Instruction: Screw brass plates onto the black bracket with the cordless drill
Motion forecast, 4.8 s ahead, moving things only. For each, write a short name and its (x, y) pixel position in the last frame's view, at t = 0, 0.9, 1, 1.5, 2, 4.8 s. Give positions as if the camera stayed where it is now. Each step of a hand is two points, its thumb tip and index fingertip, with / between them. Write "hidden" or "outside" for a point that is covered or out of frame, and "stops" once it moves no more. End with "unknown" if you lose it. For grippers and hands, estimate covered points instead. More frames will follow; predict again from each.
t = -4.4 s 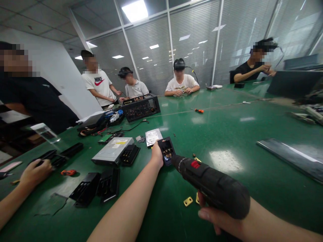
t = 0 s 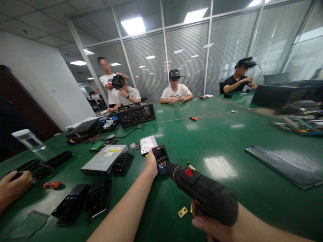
right hand: (188, 228)/(184, 206) (193, 231)/(185, 194) (192, 230)/(185, 194) (194, 224)/(189, 195) (192, 228)/(185, 190) (192, 231)/(176, 183)

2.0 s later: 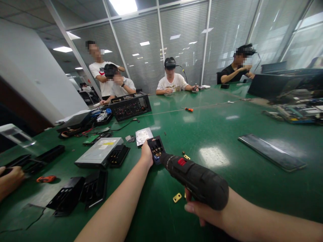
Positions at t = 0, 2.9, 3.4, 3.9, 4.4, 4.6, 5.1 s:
right hand: (185, 212)/(179, 179) (185, 216)/(170, 172) (186, 217)/(174, 172) (181, 220)/(181, 197) (185, 225)/(175, 192) (186, 223)/(177, 191) (185, 227)/(186, 201)

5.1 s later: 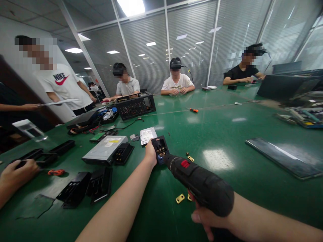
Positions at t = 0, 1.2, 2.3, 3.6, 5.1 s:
right hand: (188, 228)/(189, 202) (190, 224)/(191, 205) (187, 224)/(187, 202) (187, 226)/(186, 207) (191, 224)/(193, 209)

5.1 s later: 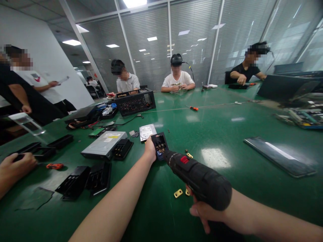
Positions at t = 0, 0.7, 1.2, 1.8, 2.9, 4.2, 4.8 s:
right hand: (188, 216)/(191, 203) (189, 217)/(187, 199) (186, 217)/(187, 201) (188, 214)/(187, 198) (187, 220)/(190, 202) stops

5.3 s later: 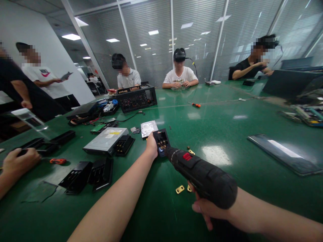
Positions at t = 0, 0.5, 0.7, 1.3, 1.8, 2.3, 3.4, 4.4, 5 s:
right hand: (180, 213)/(182, 195) (188, 210)/(191, 196) (189, 210)/(191, 197) (189, 211)/(190, 197) (185, 214)/(188, 199) (185, 212)/(189, 200) (186, 218)/(192, 198) (189, 213)/(190, 195) (190, 214)/(191, 196)

